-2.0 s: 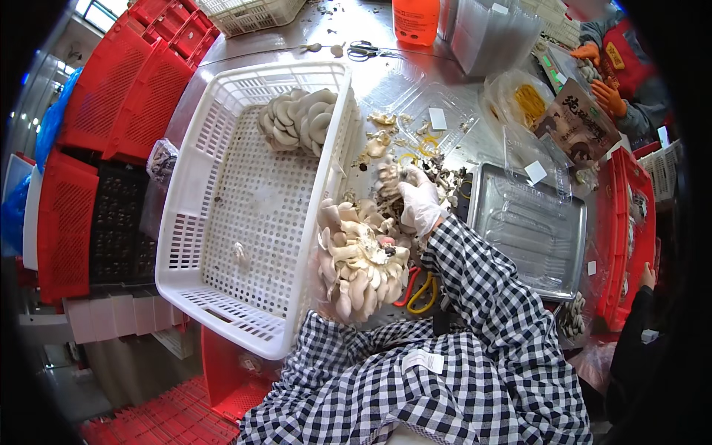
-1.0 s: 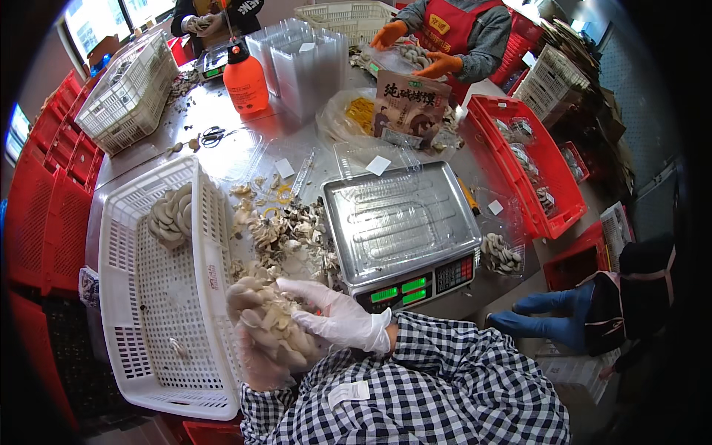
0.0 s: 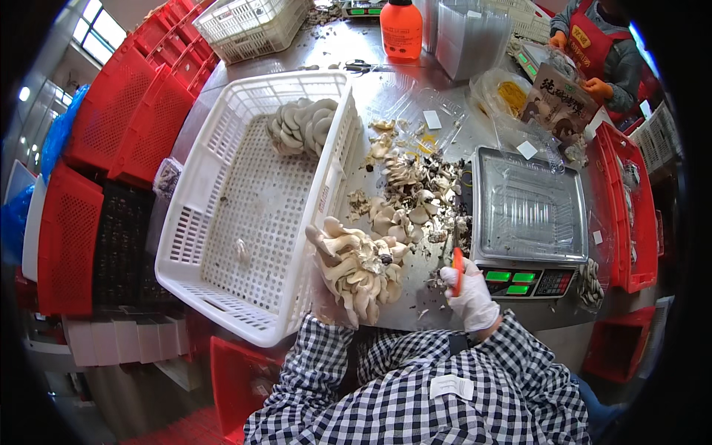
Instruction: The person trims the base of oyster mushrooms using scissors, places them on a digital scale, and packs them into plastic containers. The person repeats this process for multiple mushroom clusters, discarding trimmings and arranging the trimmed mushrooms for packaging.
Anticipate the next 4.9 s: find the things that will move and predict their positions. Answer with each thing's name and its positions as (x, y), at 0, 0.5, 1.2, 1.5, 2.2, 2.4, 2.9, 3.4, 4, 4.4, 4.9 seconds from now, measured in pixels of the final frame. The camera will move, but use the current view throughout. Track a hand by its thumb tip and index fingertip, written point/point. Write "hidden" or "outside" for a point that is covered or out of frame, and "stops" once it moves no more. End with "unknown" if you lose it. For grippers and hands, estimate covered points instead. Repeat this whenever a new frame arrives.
large oyster mushroom cluster: (358, 267) (383, 267) (403, 279) (379, 269) (396, 269) (389, 270) (391, 271) (384, 271) (384, 271) (392, 271) (387, 270)
red and yellow handled scissors: (456, 258) (478, 289) (489, 296) (476, 283) (459, 283) (463, 284) (471, 287) (459, 286) (472, 286) (472, 284) (477, 282)
left hand: (308, 241)/(339, 231) (341, 243)/(382, 239) (382, 261)/(410, 254) (331, 257)/(373, 238) (342, 271)/(378, 245) (338, 273)/(373, 246) (375, 274)/(370, 258) (346, 282)/(365, 258) (383, 284)/(365, 249) (404, 289)/(374, 255) (360, 275)/(366, 252)
right hand: (441, 268)/(447, 256) (467, 318)/(477, 271) (477, 319)/(481, 283) (462, 293)/(460, 291) (444, 309)/(453, 270) (448, 312)/(458, 273) (449, 314)/(461, 274) (446, 301)/(452, 274) (453, 307)/(461, 273) (447, 301)/(462, 282) (448, 305)/(462, 271)

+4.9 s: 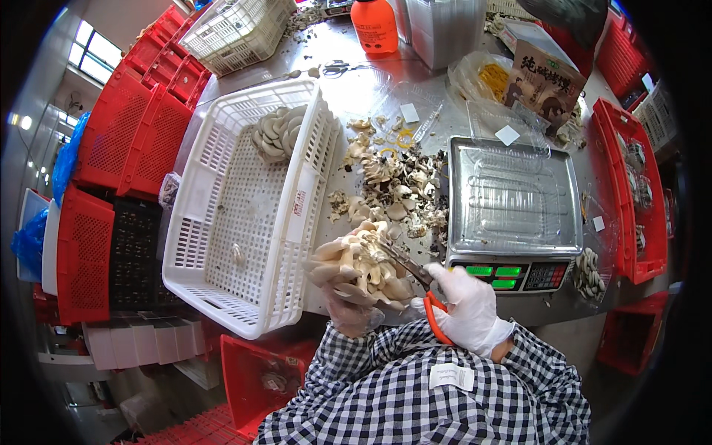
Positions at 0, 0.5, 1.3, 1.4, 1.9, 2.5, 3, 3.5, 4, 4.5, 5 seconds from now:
large oyster mushroom cluster: (362, 267) (356, 269) (350, 272) (341, 272) (336, 295) (354, 285) (364, 281) (356, 273) (366, 267) (419, 241) (531, 203)
red and yellow handled scissors: (428, 283) (436, 283) (432, 277) (434, 264) (402, 250) stops
left hand: (333, 273)/(343, 251) (318, 275)/(357, 243) (306, 277)/(333, 249) (297, 270)/(323, 247) (315, 281)/(339, 255) (328, 278)/(367, 248) (325, 266)/(354, 253) (300, 267)/(337, 244) (328, 255)/(354, 239) (371, 278)/(378, 232) (452, 257)/(441, 230)
right hand: (416, 302)/(431, 269) (418, 311)/(428, 273) (418, 298)/(428, 262) (419, 286)/(428, 256) (407, 258)/(407, 235) (391, 274)/(390, 267) (395, 277)/(387, 265) (406, 261)/(402, 251) (408, 290)/(415, 285) (444, 256)/(424, 203) (535, 200)/(519, 160)

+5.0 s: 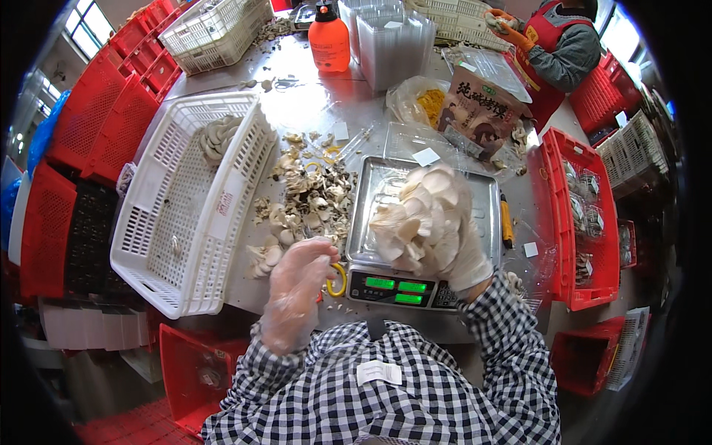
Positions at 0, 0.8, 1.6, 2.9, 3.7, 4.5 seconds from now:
small oyster mushroom cluster: (285, 222) (285, 222) (285, 222) (285, 222) (292, 225) (275, 200)
left hand: (329, 261)/(327, 238) (378, 243)/(373, 237) (272, 253)/(273, 246) (382, 231)/(382, 236) (289, 222)/(297, 212) (257, 196)/(260, 199)
right hand: (421, 218)/(414, 180) (399, 189)/(429, 202) (466, 178)/(454, 166) (418, 217)/(408, 195) (479, 199)/(471, 175) (490, 254)/(484, 240)

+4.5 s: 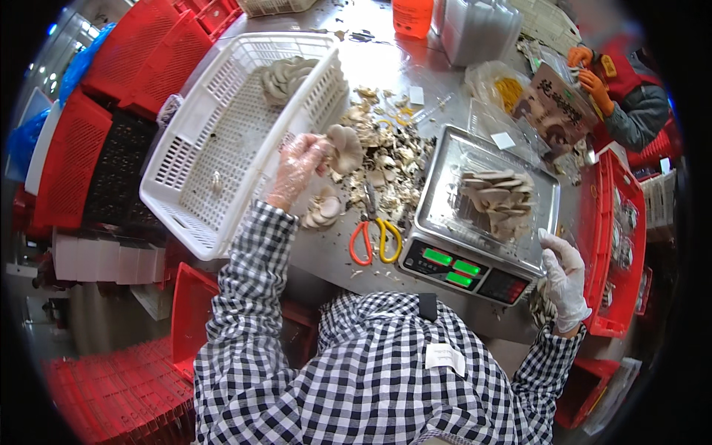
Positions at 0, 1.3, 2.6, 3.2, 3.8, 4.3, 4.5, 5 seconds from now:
small oyster mushroom cluster: (343, 149) (541, 239) (550, 224) (472, 209) stops
small oyster mushroom piece: hidden hidden hidden hidden hidden (337, 160) (329, 151) (415, 263)
left hand: (325, 142)/(326, 146) (360, 217)/(361, 224) (378, 232)/(378, 238) (378, 246)/(378, 252) (332, 199)/(332, 200) (345, 156)/(331, 168) (320, 152)/(329, 162) (408, 251)/(421, 261)
right hand: (545, 253)/(543, 237) (555, 256)/(554, 243) (558, 233)/(552, 217) (475, 222)/(482, 209) (481, 224)/(496, 207) (498, 232)/(503, 219) (473, 246)/(475, 232) (411, 266)/(410, 241)

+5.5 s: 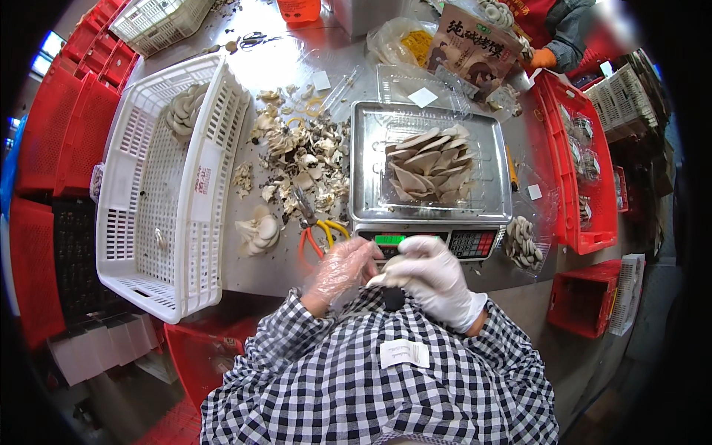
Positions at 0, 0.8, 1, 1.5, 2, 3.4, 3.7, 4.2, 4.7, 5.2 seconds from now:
small oyster mushroom piece: (386, 275) (449, 195) (443, 186) (442, 194) (442, 194) hidden hidden hidden hidden hidden
oyster mushroom cap with stem: hidden hidden hidden hidden hidden hidden hidden (284, 183) (302, 170) (280, 181)
left hand: (375, 253)/(380, 252) (367, 258)/(355, 269) (360, 251)/(356, 254) (291, 221)/(296, 233) (357, 207)/(365, 182) (385, 192)/(390, 171) (358, 208)/(358, 189) (238, 242)/(234, 232) (308, 171)/(307, 164) (288, 181)/(296, 186)
right hand: (393, 284)/(391, 273) (452, 197)/(451, 188) (442, 198)/(436, 180) (488, 213)/(488, 184) (458, 205)/(454, 179) (391, 187)/(397, 181) (405, 186)/(409, 184) (367, 228)/(355, 214) (336, 266)/(327, 256) (337, 233)/(328, 179)

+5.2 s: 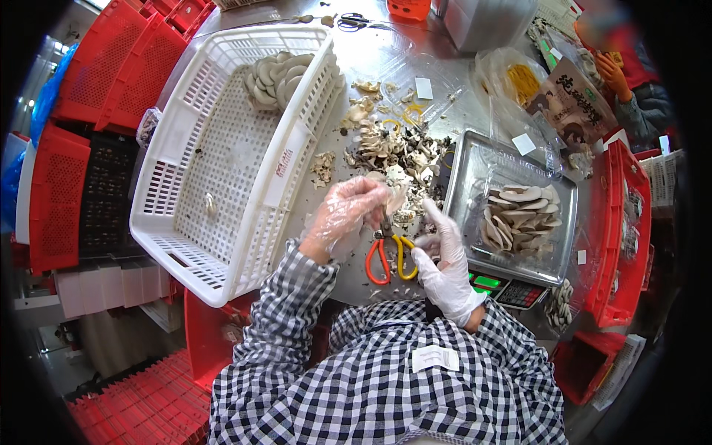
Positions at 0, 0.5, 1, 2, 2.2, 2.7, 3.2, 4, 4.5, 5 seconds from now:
clear plastic clamshell container: (520, 205) (520, 205) (520, 205) (520, 205) (520, 205) (520, 205) (520, 205) (520, 205) (520, 202) (504, 213)
oyster mushroom cap with stem: (390, 198) (418, 247) (428, 258) (450, 273) (522, 262) (520, 237) (518, 241) (518, 241) (518, 241) hidden
left hand: (383, 191)/(388, 196) (402, 239)/(404, 248) (401, 258)/(405, 253) (417, 275)/(421, 269) (399, 272)/(396, 268) (423, 278)/(427, 268) (393, 247)/(390, 248) (428, 148)/(424, 142) (481, 96)/(505, 126) (463, 234)/(465, 209)
right hand: (418, 256)/(427, 202) (422, 242)/(413, 233) (434, 251)/(420, 243) (453, 273)/(448, 259) (519, 263)/(523, 240) (516, 241)/(532, 210) (517, 239)/(528, 214) (564, 269)/(571, 255) (571, 219)/(565, 203) (544, 263)/(555, 235)

